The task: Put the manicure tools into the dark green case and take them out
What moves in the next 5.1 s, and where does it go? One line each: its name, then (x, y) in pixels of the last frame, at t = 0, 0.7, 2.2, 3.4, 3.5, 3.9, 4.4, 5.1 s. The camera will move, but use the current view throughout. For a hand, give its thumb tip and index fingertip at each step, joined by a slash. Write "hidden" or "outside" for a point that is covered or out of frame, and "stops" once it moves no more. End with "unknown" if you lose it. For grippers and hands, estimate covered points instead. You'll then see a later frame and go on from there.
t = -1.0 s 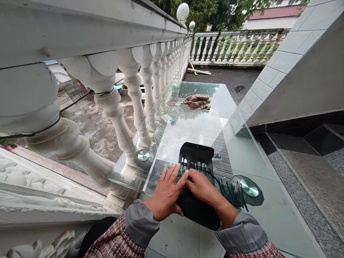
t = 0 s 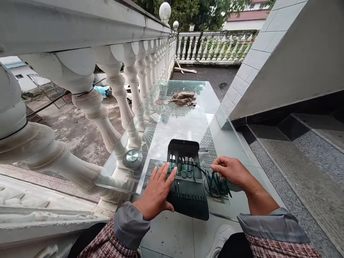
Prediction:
slim green manicure pick: (178, 188) (178, 188) (217, 173) hidden hidden hidden hidden hidden
slim green manicure tool: hidden hidden (178, 190) (178, 181) (178, 181) (206, 173) (221, 176) hidden
left hand: (170, 213)/(177, 168) (172, 215)/(178, 169) (172, 215)/(178, 169) (172, 216)/(178, 169) (172, 215)/(178, 169) (175, 216)/(183, 183) (175, 209)/(182, 184) (177, 200)/(182, 179)
right hand: (210, 166)/(215, 169) (187, 176)/(185, 179) (213, 164)/(219, 164) (176, 176)/(176, 176) (177, 172)/(178, 171) (205, 160)/(210, 158) (220, 164)/(222, 164) (210, 167)/(211, 167)

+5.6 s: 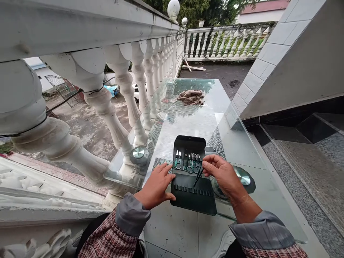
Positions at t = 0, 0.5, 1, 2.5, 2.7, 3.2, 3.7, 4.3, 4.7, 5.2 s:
dark green tweezers: (198, 176) (179, 176) (177, 182) (180, 183) (180, 183) (180, 183) (180, 183) hidden hidden hidden
left hand: (175, 203)/(176, 176) (175, 205)/(175, 177) (175, 204)/(174, 175) (174, 199)/(176, 173) (174, 199)/(178, 175) (173, 199)/(177, 175) (175, 198)/(177, 177) (183, 181)/(185, 168) (194, 190)/(196, 178) (191, 191)/(193, 181)
right hand: (200, 161)/(202, 162) (182, 161)/(183, 161) (177, 171)/(175, 171) (248, 167)/(246, 166) (236, 171)/(234, 174) (230, 174)/(228, 176) (226, 175)/(226, 179) (220, 167)/(219, 170) (213, 162)/(214, 166) (212, 162)/(214, 166)

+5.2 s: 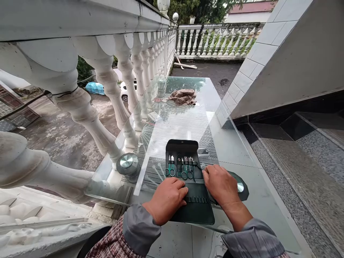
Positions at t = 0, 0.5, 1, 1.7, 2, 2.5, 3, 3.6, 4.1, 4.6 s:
dark green manicure case: (186, 181) (185, 183) (188, 195) stops
small green nail clipper: (191, 164) (191, 164) (193, 172) (200, 156) (209, 160) stops
green and silver nail clipper: (187, 164) (187, 164) (187, 164) (187, 164) (187, 164) (187, 164) (187, 164) (186, 163) (208, 164) (207, 170)
small green-handled scissors: (190, 174) (190, 174) (190, 174) (190, 174) (190, 174) (190, 174) (190, 174) (190, 174) (190, 174) (201, 184)
left hand: (184, 205)/(186, 194) (183, 206)/(185, 197) (181, 219)/(188, 204) (181, 223)/(186, 207) (181, 222)/(187, 207) (181, 220)/(187, 205) (181, 220)/(187, 205) (180, 220)/(187, 206) (186, 210)/(184, 205) (186, 201)/(186, 200)
right hand: (206, 170)/(207, 175) (203, 170)/(204, 175) (194, 166)/(196, 168) (203, 152)/(204, 154) (210, 155)/(210, 158) (206, 179)/(208, 185) (206, 178)/(206, 183) (186, 160)/(185, 160) (208, 160)/(209, 161) (213, 186)/(214, 192)

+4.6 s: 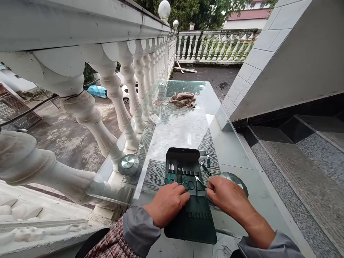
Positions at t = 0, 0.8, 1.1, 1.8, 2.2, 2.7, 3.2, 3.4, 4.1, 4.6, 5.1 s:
small green-handled scissors: (200, 183) (210, 160) (208, 160) (209, 164) stops
green-handled manicure scissors: (187, 182) (187, 182) (187, 182) (191, 184) (197, 186) (217, 177) hidden hidden hidden hidden hidden
left hand: (186, 201)/(186, 199) (188, 199)/(188, 199) (189, 199)/(190, 197) (186, 197)/(186, 199) (169, 181)/(170, 185) (170, 188)/(170, 180) (168, 187)/(169, 184) (169, 187)/(169, 185) (171, 181)/(169, 181) (168, 183)/(171, 175) (168, 185)/(175, 177)
right hand: (213, 186)/(214, 192) (217, 163)/(216, 168) (209, 164)/(208, 165) (202, 182)/(200, 184) (208, 183)/(205, 186) (224, 178)/(220, 178) (200, 171)/(202, 171) (184, 188)/(187, 188) (184, 179)/(187, 180) (183, 179)/(185, 178) (179, 159)/(177, 160)

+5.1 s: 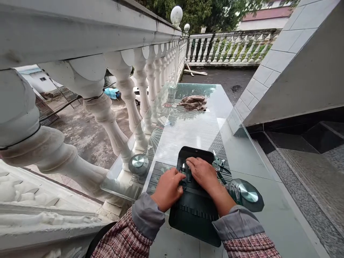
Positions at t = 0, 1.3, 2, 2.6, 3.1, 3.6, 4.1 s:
green-handled cuticle nipper: (184, 168) (210, 163) stops
left hand: (177, 186)/(185, 178) (177, 176)/(179, 172) (177, 177)/(180, 167) (180, 174)/(179, 171) stops
right hand: (190, 161)/(187, 161) (209, 160)/(208, 158) (224, 161)/(224, 158) (188, 167)/(185, 164) (187, 162)/(184, 162) stops

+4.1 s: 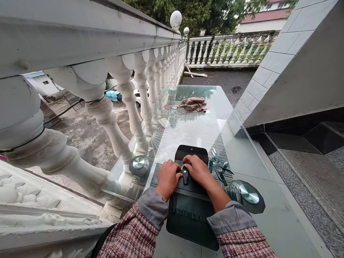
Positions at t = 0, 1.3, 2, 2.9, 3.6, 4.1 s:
dark green manicure case: (192, 195) (191, 190) stops
green slant-tip nail clipper: (182, 167) (216, 156) stops
green silver-tipped cuticle pusher: hidden hidden hidden hidden (237, 228) (191, 235)
left hand: (180, 174)/(180, 172) (174, 171)/(180, 167) (178, 239)/(188, 198) (179, 234)/(187, 191) (176, 236)/(181, 187) (177, 233)/(182, 188)
right hand: (187, 165)/(184, 163) (222, 159)/(220, 157) (246, 191)/(241, 187) (237, 224)/(236, 208) (242, 254)/(237, 248) outside

